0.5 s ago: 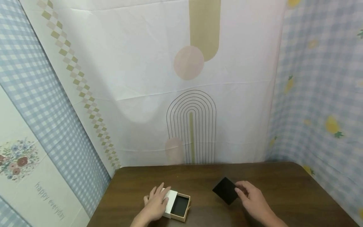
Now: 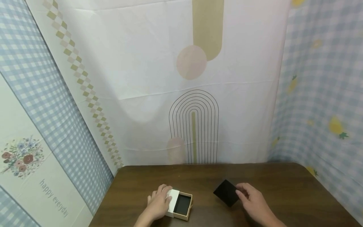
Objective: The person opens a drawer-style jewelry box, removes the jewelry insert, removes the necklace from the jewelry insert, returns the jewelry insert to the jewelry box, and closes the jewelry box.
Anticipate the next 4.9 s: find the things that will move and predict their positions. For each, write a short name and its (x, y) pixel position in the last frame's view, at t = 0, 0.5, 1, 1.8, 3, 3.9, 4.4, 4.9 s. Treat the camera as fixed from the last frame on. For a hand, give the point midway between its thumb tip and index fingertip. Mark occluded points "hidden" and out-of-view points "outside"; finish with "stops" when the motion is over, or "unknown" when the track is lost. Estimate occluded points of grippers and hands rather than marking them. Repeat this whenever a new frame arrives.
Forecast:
black square jewelry insert: (227, 193) (223, 194) (214, 193) (193, 197) (183, 204) (180, 203) stops
right hand: (236, 189) (231, 191) (224, 190) (200, 190) (186, 197) (182, 197) (181, 196) (182, 204)

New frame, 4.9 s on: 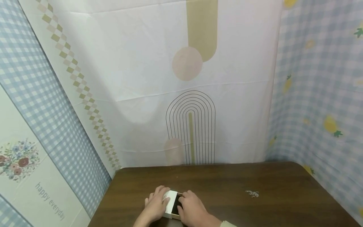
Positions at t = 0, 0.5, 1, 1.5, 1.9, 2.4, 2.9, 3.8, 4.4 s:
white drawer-style jewelry box: (171, 204) (171, 203) (171, 204) (172, 204) (172, 204) (170, 203) (169, 203) (169, 203) (174, 194)
left hand: (171, 192) (171, 192) (171, 192) (172, 192) (172, 192) (171, 193) (172, 192) (171, 193) (176, 185)
right hand: (179, 205) (182, 209) (185, 208) (192, 209) (187, 212) (183, 211) (175, 208) (192, 207) (200, 204)

